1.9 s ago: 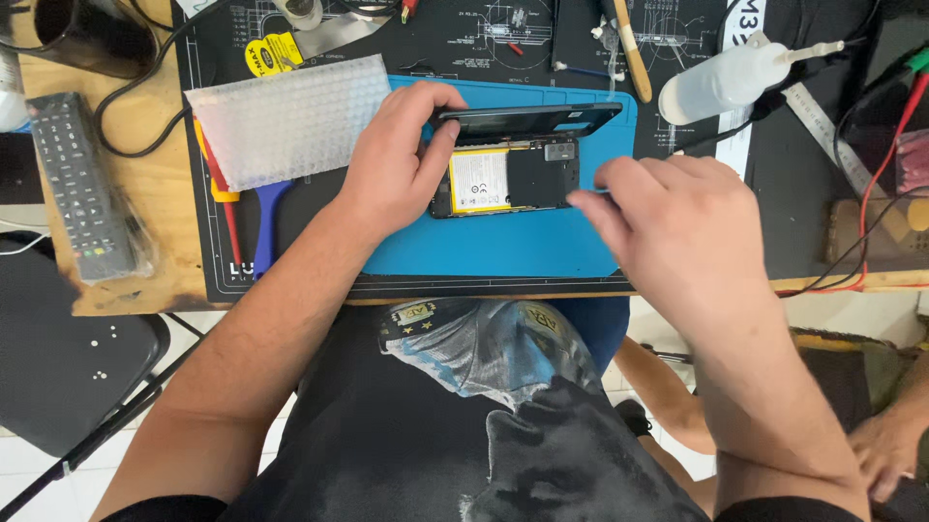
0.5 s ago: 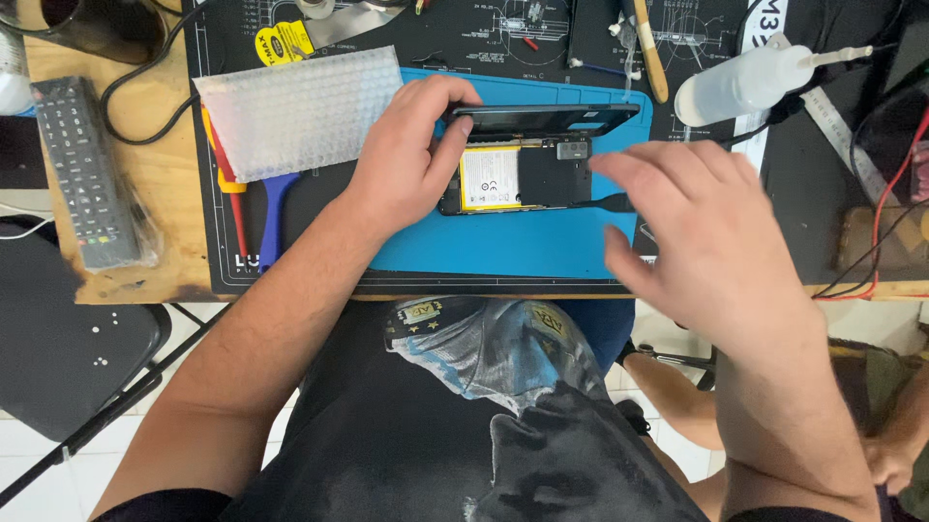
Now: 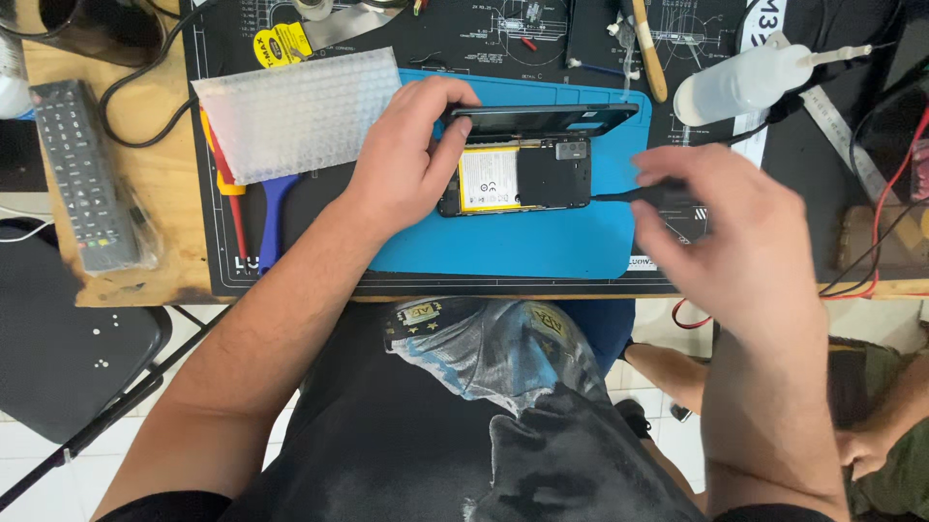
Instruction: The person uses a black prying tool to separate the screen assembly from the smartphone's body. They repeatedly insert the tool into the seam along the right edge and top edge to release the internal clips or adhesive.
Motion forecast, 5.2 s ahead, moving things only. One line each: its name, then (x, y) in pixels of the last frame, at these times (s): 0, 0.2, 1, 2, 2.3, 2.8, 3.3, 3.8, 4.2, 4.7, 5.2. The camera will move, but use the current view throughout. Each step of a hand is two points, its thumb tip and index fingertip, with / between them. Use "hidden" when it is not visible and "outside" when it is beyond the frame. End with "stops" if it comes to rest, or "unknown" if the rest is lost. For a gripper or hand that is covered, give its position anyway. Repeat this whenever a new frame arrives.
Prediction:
black precision screwdriver: (660, 193) (711, 186) (650, 169) hidden hidden (647, 196) (714, 190) (707, 216) (673, 199) stops
right hand: (645, 199)/(640, 165) (698, 183)/(721, 168) (631, 164)/(649, 140) (642, 115)/(637, 111) (645, 120)/(638, 109) (658, 174)/(673, 150) (705, 210)/(718, 203) (717, 207)/(759, 190) (657, 200)/(694, 181) (653, 199)/(691, 184) (648, 200)/(685, 186)

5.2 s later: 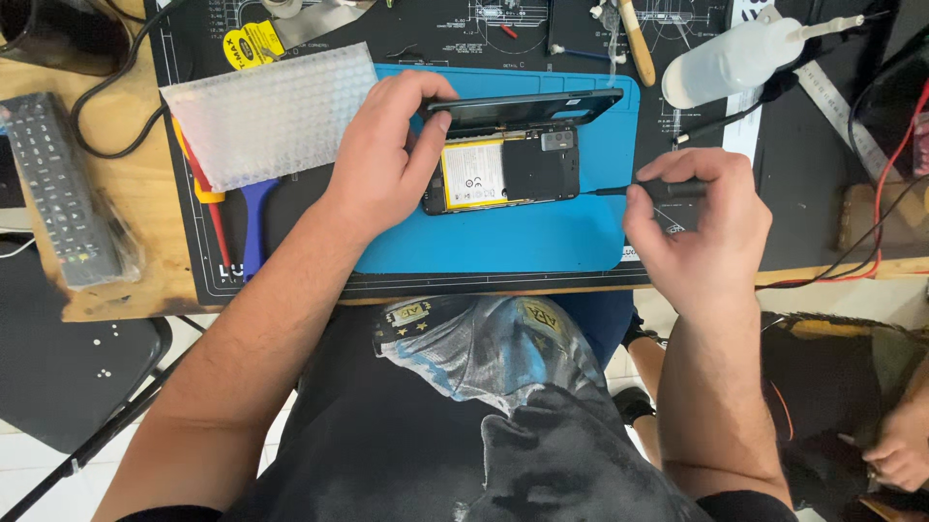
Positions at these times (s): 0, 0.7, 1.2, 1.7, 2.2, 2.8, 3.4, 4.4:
black precision screwdriver: (658, 188) (625, 197) (615, 197) (617, 189) (637, 182) (624, 186) (721, 182) (626, 133)
right hand: (639, 189)/(676, 173) (603, 205)/(627, 179) (618, 208)/(619, 185) (625, 205)/(615, 164) (626, 186)/(637, 158) (639, 211)/(618, 160) (705, 177)/(731, 169) (628, 141)/(645, 134)

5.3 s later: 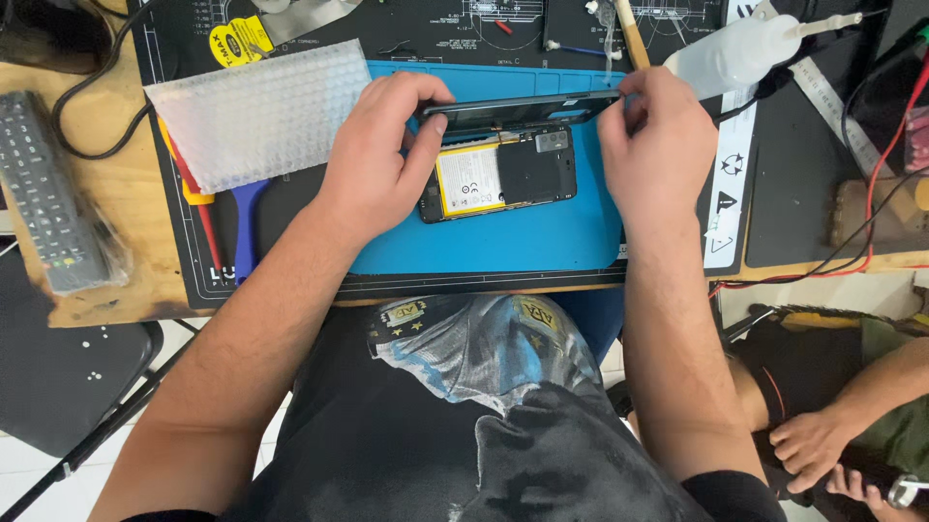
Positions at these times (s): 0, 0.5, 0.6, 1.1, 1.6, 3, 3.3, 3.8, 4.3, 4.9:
black precision screwdriver: (630, 162) (635, 178) (635, 175) (630, 198) (625, 220) (727, 184) (662, 173) (646, 166) (618, 163) (615, 163)
right hand: (621, 109)/(623, 98) (627, 192)/(641, 179) (630, 188)/(643, 179) (609, 113)/(623, 98) (625, 112)/(624, 117) (766, 165)/(792, 170) (652, 169)/(695, 147) (634, 169)/(653, 149) (607, 164)/(614, 129) (579, 184)/(625, 127)

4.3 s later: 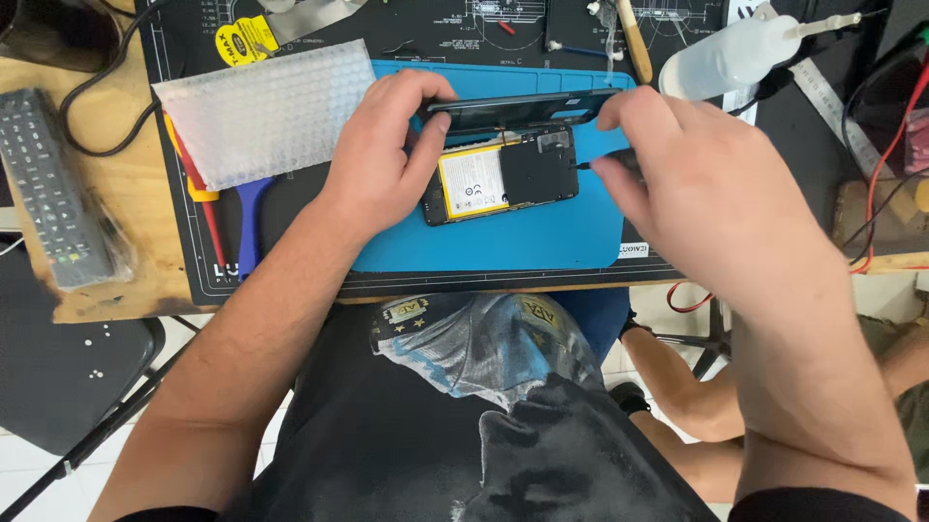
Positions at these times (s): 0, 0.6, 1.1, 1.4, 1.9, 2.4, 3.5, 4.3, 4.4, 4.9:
black precision screwdriver: (621, 161) (619, 161) (617, 161) (616, 163) (626, 155) (661, 170) (663, 173) hidden hidden hidden
right hand: (611, 162)/(618, 127) (583, 182)/(629, 125) (597, 186)/(616, 129) (620, 185)/(613, 137) (599, 161)/(619, 126) (664, 179)/(652, 155) (648, 156)/(668, 140) (633, 100)/(635, 104) (630, 99)/(631, 101) (716, 130)/(713, 120)

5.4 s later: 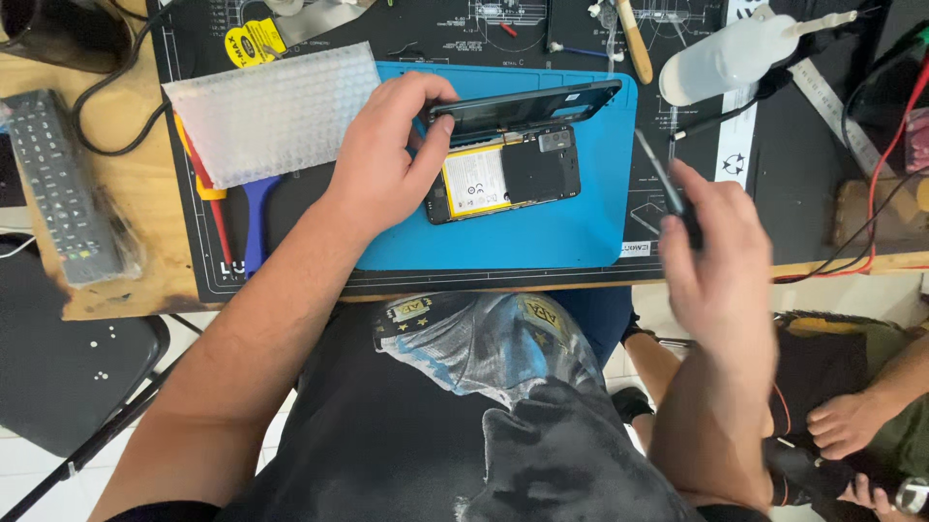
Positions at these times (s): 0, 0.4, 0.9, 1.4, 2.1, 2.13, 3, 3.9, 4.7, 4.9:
black precision screwdriver: (672, 196) (692, 160) (643, 136) (635, 137) (607, 143) (607, 144) (611, 136) (616, 137) (646, 216) (633, 210)
right hand: (668, 224)/(680, 167) (685, 142)/(701, 149) (629, 121)/(661, 122) (616, 133)/(648, 121) (608, 156)/(609, 121) (612, 155)/(611, 120) (644, 160)/(607, 94) (595, 143)/(617, 119) (665, 190)/(633, 186) (644, 181)/(627, 195)

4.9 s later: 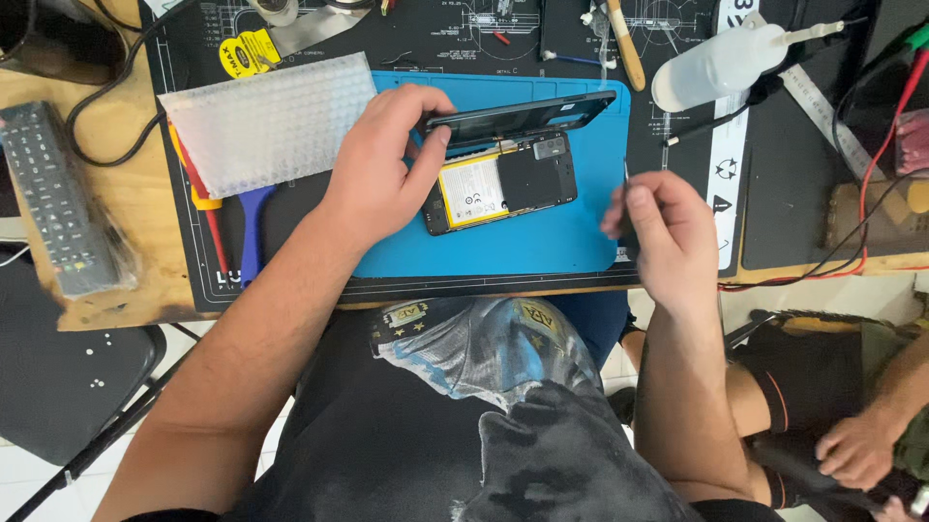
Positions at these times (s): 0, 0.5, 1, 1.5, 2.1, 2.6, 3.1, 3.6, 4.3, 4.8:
black precision screwdriver: (627, 215) (629, 170) hidden hidden (652, 244) (703, 161) (624, 134) (580, 120) (573, 121) (562, 126)
right hand: (637, 187)/(621, 200) (638, 152)/(631, 152) (666, 127)/(666, 137) (622, 106)/(624, 99) (628, 231)/(642, 197) (706, 175)/(745, 164) (625, 102)/(643, 115) (584, 88)/(609, 100) (583, 122)/(588, 87) (555, 122)/(584, 107)

